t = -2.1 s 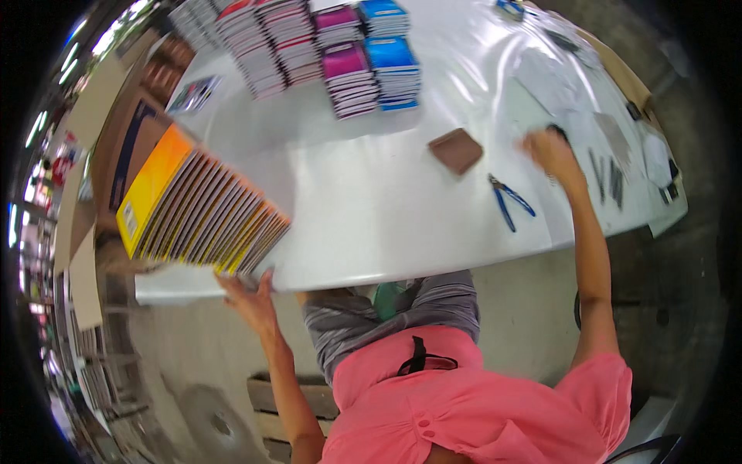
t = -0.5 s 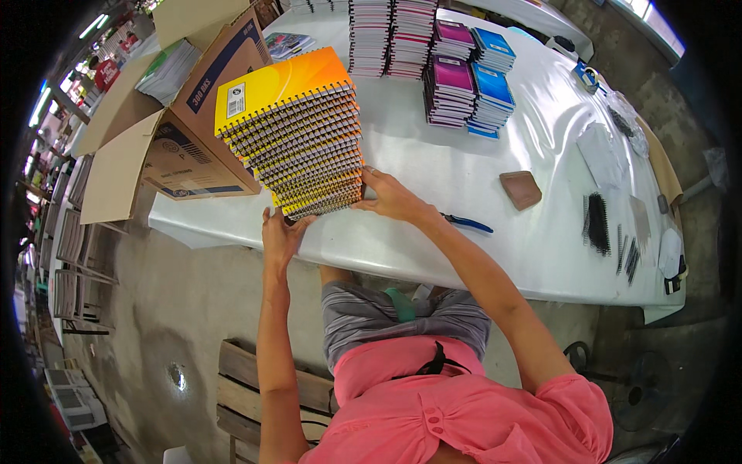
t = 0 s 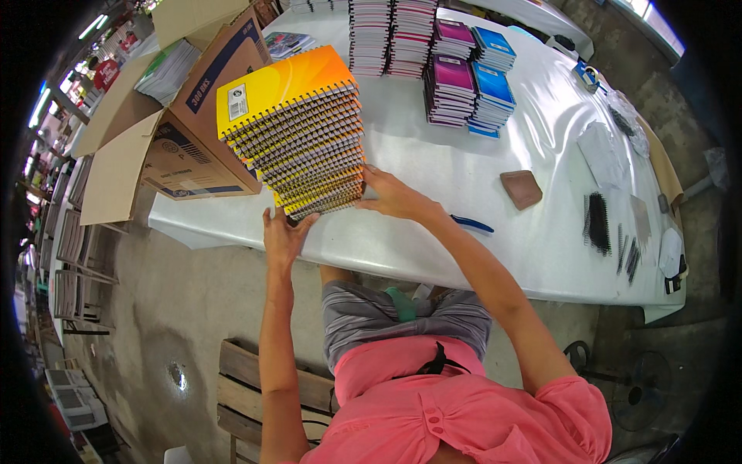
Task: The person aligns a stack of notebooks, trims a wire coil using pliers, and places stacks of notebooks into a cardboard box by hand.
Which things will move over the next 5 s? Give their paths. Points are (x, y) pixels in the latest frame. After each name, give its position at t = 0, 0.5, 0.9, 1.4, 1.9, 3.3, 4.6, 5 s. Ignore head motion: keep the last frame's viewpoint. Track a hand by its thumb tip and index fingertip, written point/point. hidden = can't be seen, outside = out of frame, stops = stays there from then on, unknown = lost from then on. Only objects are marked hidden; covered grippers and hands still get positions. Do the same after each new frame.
stack of yellow-orange spiral notebooks: (297, 136) (297, 133) (305, 130) (314, 131) (320, 130) (331, 124) (319, 129) (324, 126)
blue-handled pliers: (463, 222) (454, 225) (431, 218) (390, 203) (379, 182) (356, 200) (381, 180) (375, 186)
left hand: (317, 215)/(291, 201) (323, 216)/(285, 191) (326, 211)/(280, 187) (331, 214)/(273, 189) (332, 213)/(273, 191) stops
right hand: (356, 207)/(349, 171) (467, 252)/(466, 215) (448, 236)/(441, 209) (406, 206)/(391, 185) (392, 188)/(366, 188) (359, 218)/(366, 206) (400, 182)/(377, 186) (392, 189)/(368, 189)

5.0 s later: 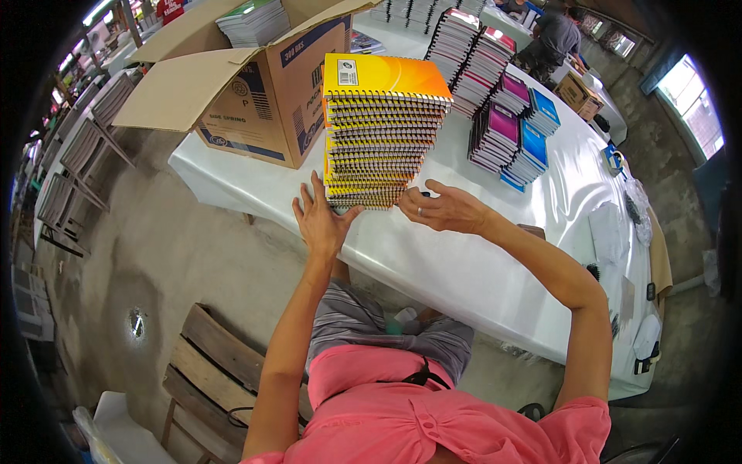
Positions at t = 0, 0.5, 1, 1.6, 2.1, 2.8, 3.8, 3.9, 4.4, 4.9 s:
right hand: (425, 207)/(405, 199) (431, 206)/(408, 201) (424, 214)/(411, 200) (431, 209)/(413, 198) (425, 212)/(407, 202) (427, 209)/(408, 198) (430, 202)/(409, 195) (429, 202)/(408, 195) (430, 209)/(425, 196) (433, 202)/(414, 194)

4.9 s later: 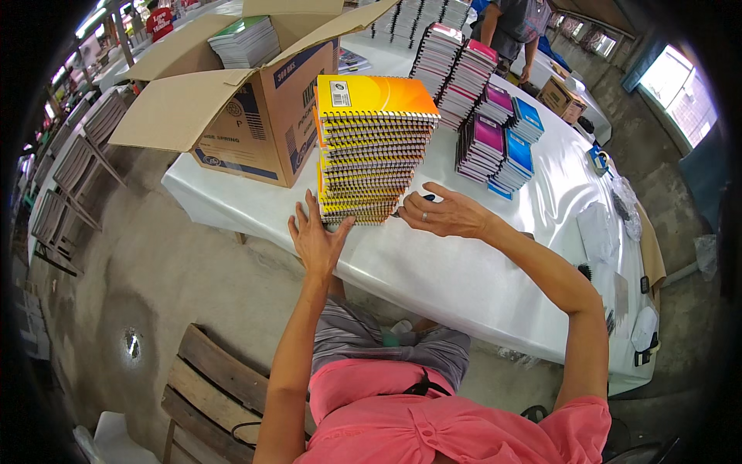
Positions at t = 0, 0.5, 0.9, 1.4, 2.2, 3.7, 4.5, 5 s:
blue-handled pliers: (412, 205) (402, 216) (412, 204) (413, 205) (416, 205) (409, 206) (421, 191) (422, 198)
right hand: (423, 215)/(404, 209) (423, 228)/(413, 214) (421, 214)/(402, 208) (421, 215)/(404, 206) (427, 213)/(405, 209) (425, 216)/(418, 206) (431, 199)/(409, 195) (435, 208)/(420, 194)

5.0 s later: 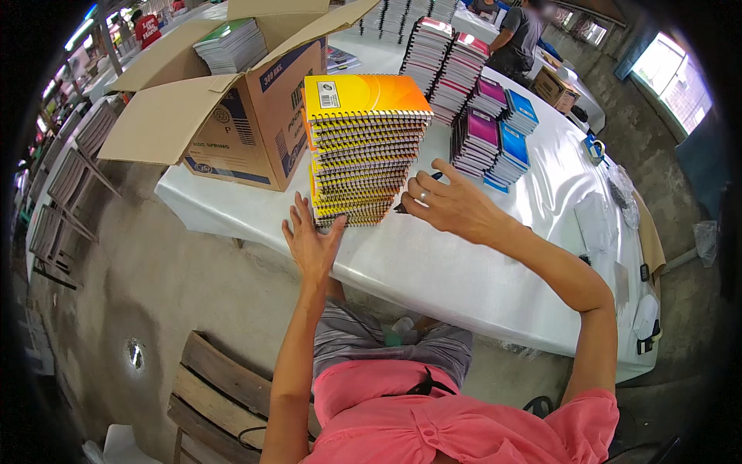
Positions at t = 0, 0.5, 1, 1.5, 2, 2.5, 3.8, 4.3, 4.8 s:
blue-handled pliers: (414, 196) (411, 190) (414, 192) (412, 185) (412, 189) (425, 181) (411, 190) (427, 177) (426, 172)
right hand: (427, 205)/(411, 192) (422, 196)/(397, 194) (428, 202)/(417, 187) (423, 192)/(401, 188) (423, 202)/(402, 194) (438, 189)/(417, 180) (426, 203)/(413, 190) (443, 182)/(415, 177) (434, 178)/(411, 176)

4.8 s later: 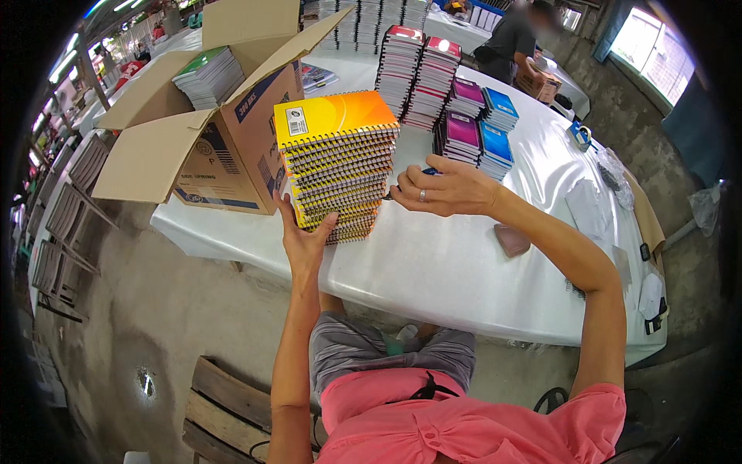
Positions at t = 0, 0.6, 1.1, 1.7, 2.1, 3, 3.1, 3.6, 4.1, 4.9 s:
blue-handled pliers: (409, 183) (408, 182) (404, 192) (410, 177) (395, 194) (411, 173) (406, 177) (413, 175) (413, 163) (412, 164)
left hand: (336, 214)/(275, 193) (336, 214)/(275, 193) (333, 214)/(274, 191) (330, 210)/(272, 184) (331, 210)/(273, 185) (335, 205)/(271, 179) (335, 205)/(272, 180) (335, 206)/(271, 179) (333, 201)/(268, 175) (334, 195)/(271, 165)
right hand: (419, 188)/(395, 188) (420, 188)/(392, 188) (420, 203)/(411, 187) (417, 185)/(393, 183) (422, 203)/(414, 179) (419, 178)/(392, 172) (417, 185)/(397, 176) (432, 184)/(413, 168) (420, 168)/(391, 166) (428, 163)/(396, 162)

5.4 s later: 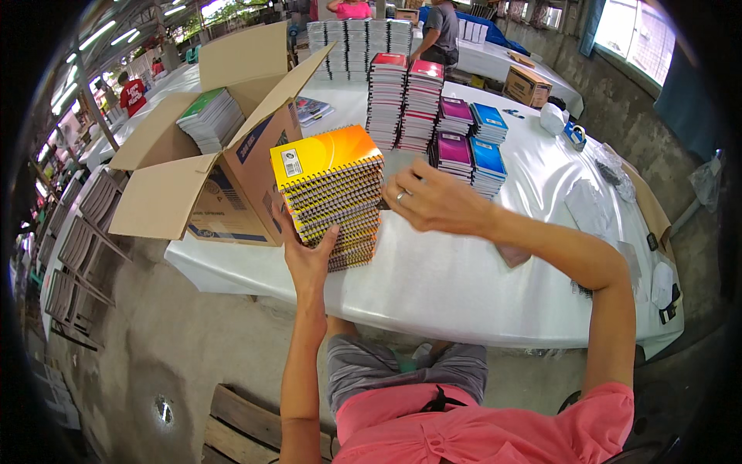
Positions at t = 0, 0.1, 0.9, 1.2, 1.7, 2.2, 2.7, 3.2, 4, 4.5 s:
blue-handled pliers: (394, 200) (386, 206) (404, 178) (397, 192) (407, 180) (404, 171) (398, 192) (408, 163) (404, 159) (401, 173)
left hand: (335, 226)/(276, 202) (333, 227)/(275, 204) (335, 220)/(274, 197) (337, 220)/(279, 194) (335, 215)/(268, 192) (334, 213)/(269, 190) (333, 214)/(273, 189) (332, 210)/(271, 188) (327, 205)/(265, 180) (323, 200)/(260, 175)
right hand: (411, 204)/(396, 190) (414, 216)/(411, 198) (411, 182)/(389, 187) (411, 195)/(400, 189) (425, 185)/(403, 164) (414, 168)/(385, 176) (422, 187)/(409, 174) (416, 163)/(391, 165) (416, 154)/(388, 159) (426, 158)/(404, 148)

